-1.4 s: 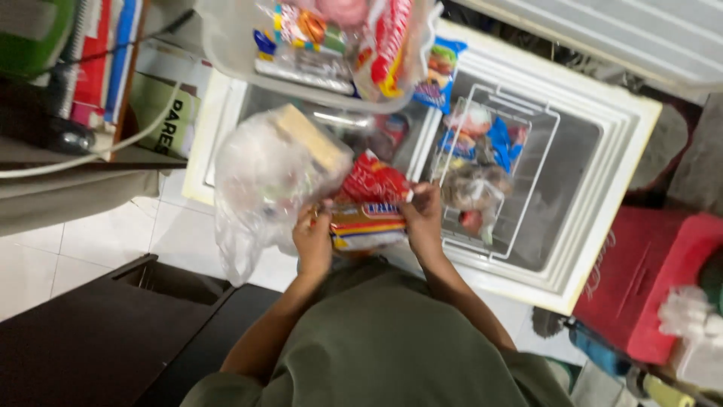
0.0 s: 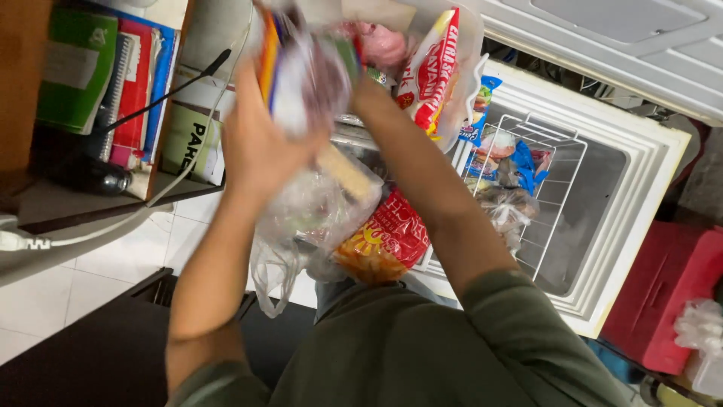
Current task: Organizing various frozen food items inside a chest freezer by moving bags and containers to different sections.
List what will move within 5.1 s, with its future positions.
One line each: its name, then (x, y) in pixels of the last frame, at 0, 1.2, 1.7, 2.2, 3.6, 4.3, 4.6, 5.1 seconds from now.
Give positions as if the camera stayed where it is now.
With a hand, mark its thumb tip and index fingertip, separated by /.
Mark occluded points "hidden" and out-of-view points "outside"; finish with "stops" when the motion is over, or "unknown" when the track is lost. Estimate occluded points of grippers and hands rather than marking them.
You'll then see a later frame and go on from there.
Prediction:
food packet with yellow and blue stripes: (307, 70) (324, 97) hidden hidden hidden hidden hidden hidden
knotted clear bag of brown patties: (508, 211) (508, 211) (520, 211) (502, 200) (408, 170) stops
green-labeled bag of red meat: (503, 243) (503, 243) (503, 243) (503, 243) (508, 220) (558, 267) (546, 249) (524, 236)
left hand: (334, 125)/(263, 60) (326, 56)/(274, 9) unknown
right hand: (299, 40)/(272, 43) (343, 136)/(340, 116) (519, 242)/(534, 222) (513, 216)/(505, 196) (495, 232)/(516, 224) (554, 272)/(554, 273) (660, 291)/(624, 238) (520, 243)/(513, 258)

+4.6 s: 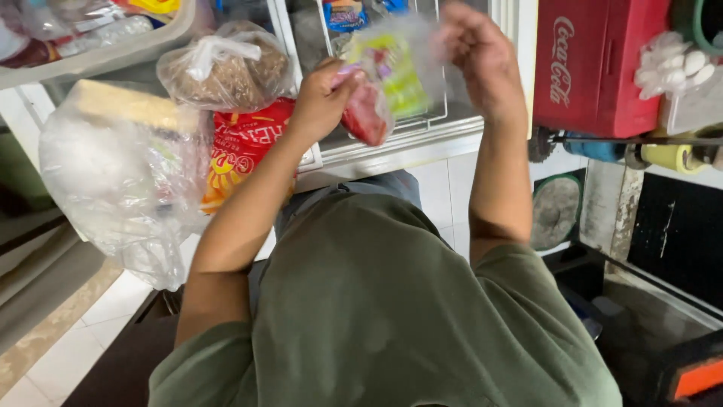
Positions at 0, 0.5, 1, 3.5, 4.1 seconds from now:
green-labeled bag of red meat: (382, 81) (346, 77) (320, 89) hidden hidden
clear bag of mixed vegetables: hidden hidden hidden (354, 103) (363, 82)
left hand: (360, 74)/(365, 79) (313, 88)/(326, 83) (287, 110)/(278, 144) unknown
right hand: (490, 57)/(449, 12) (368, 91)/(369, 111) (341, 90)/(344, 82) (365, 122)/(362, 119) (412, 70)/(417, 65)

